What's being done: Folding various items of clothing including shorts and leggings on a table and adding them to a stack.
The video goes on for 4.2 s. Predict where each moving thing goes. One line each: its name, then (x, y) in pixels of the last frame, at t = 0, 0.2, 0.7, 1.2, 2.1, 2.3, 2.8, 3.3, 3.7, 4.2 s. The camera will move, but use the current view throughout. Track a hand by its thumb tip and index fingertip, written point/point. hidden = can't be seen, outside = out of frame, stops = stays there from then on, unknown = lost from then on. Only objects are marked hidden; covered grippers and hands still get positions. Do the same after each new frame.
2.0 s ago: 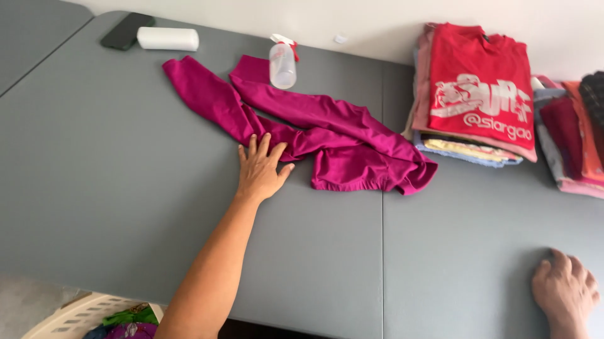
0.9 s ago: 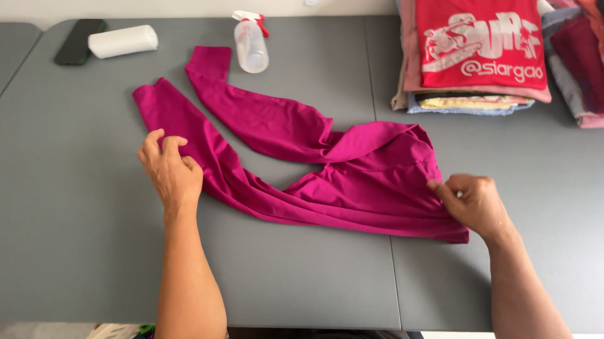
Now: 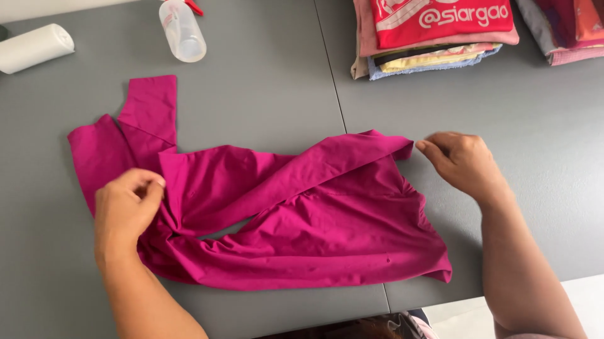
magenta leggings: (288, 202) (282, 201) (284, 205) (298, 213) (328, 189) (332, 181) (325, 178) (324, 189) (327, 182) (331, 177)
left hand: (155, 185)/(163, 186) (154, 173)/(153, 154) (63, 194)/(72, 192) (46, 191)/(50, 181) (169, 167)/(168, 152) (151, 166)/(118, 141) (56, 183)/(58, 184) (47, 182)/(8, 172) (159, 167)/(140, 149) (73, 190)/(35, 168)
right hand: (420, 145)/(427, 156) (404, 160)/(392, 135) (422, 160)/(417, 154) (457, 155)/(450, 132) (420, 180)/(387, 169) (398, 165)/(388, 149) (402, 183)/(384, 154) (407, 173)/(396, 146) (398, 173)/(391, 136) (425, 158)/(413, 129)

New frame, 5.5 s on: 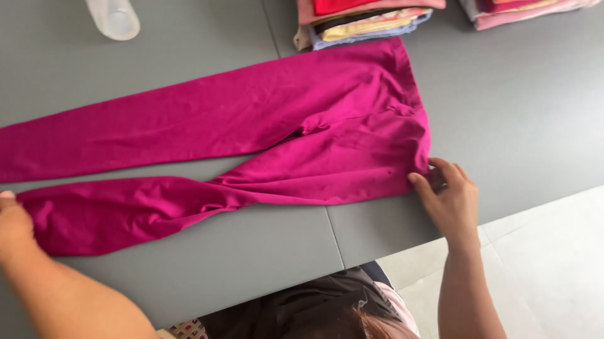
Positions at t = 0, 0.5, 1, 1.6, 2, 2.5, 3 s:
magenta leggings: (293, 141) (274, 153) (298, 169) (310, 177) (309, 180) stops
left hand: (7, 189)/(10, 193) outside outside outside (45, 287)/(45, 298) (142, 284)/(120, 249) (5, 330)/(6, 316)
right hand: (416, 175)/(426, 164) (449, 177)/(453, 162) (471, 167)/(474, 154) (415, 194)/(415, 159) (412, 193)/(412, 160) (414, 197)/(416, 161) (427, 160)/(424, 142)

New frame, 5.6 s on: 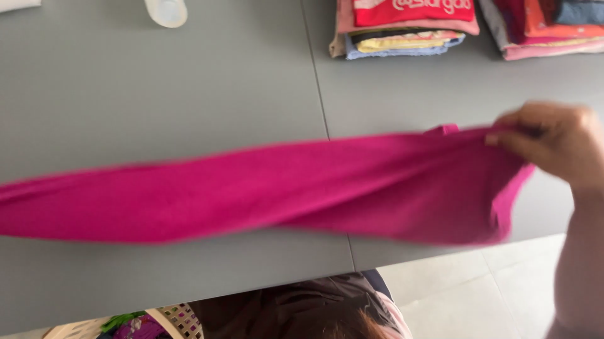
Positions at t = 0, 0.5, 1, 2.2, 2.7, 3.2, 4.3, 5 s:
magenta leggings: (293, 184) (301, 173) (279, 196) (273, 152) (316, 170) (363, 190) (360, 196) (379, 135)
right hand: (492, 138)/(497, 129) (501, 200)/(486, 196) (439, 153)/(435, 146) (570, 35)/(569, 23) unknown

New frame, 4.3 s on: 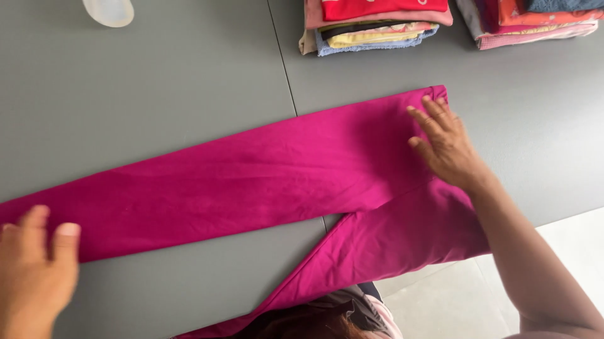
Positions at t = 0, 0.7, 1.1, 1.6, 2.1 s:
magenta leggings: (340, 198) (355, 133) stops
left hand: (67, 229)/(41, 209) (94, 126)/(55, 99) outside (265, 305)/(265, 293) (236, 319)/(228, 301)
right hand: (413, 139)/(410, 108) (397, 89)/(404, 63) stops

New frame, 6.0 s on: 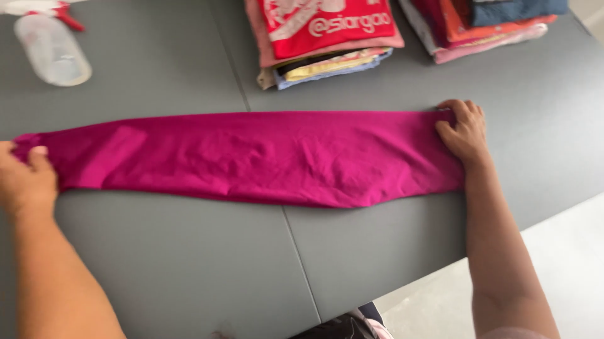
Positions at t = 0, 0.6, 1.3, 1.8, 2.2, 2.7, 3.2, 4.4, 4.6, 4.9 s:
magenta leggings: (269, 158) (271, 260) (268, 302) (257, 242) (251, 207) (227, 228) (227, 228) (301, 199) (321, 179) (303, 185)
left hand: (37, 149)/(16, 144) outside outside unknown
right hand: (441, 124)/(438, 106) (467, 209)/(457, 194) (481, 232)/(475, 233) unknown

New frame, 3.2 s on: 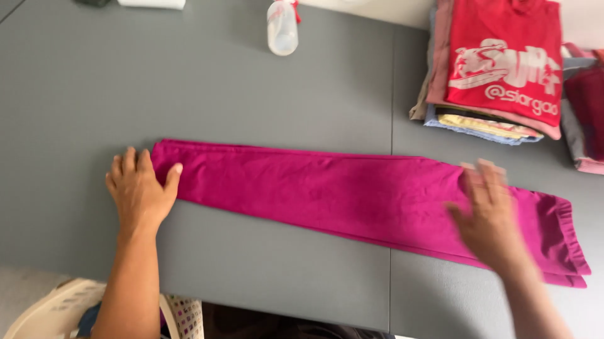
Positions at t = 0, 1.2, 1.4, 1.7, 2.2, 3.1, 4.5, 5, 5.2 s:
magenta leggings: (368, 198) (425, 208) (430, 205) (408, 203) (408, 203) (408, 203) (397, 201) (353, 201) (332, 201)
left hand: (174, 163)/(145, 153) (419, 162)/(431, 130) (453, 218)/(457, 187) (391, 184)/(392, 159) (343, 170)/(340, 151) (336, 157)/(342, 146) (311, 182)/(282, 197) unknown
right hand: (446, 205)/(464, 166) (449, 203)/(444, 176) (473, 197)/(465, 178) (465, 217)/(470, 192) (427, 233)/(425, 194) (413, 227)/(413, 191) (417, 232)/(412, 201) (502, 210)/(523, 177) (507, 202)/(535, 174)

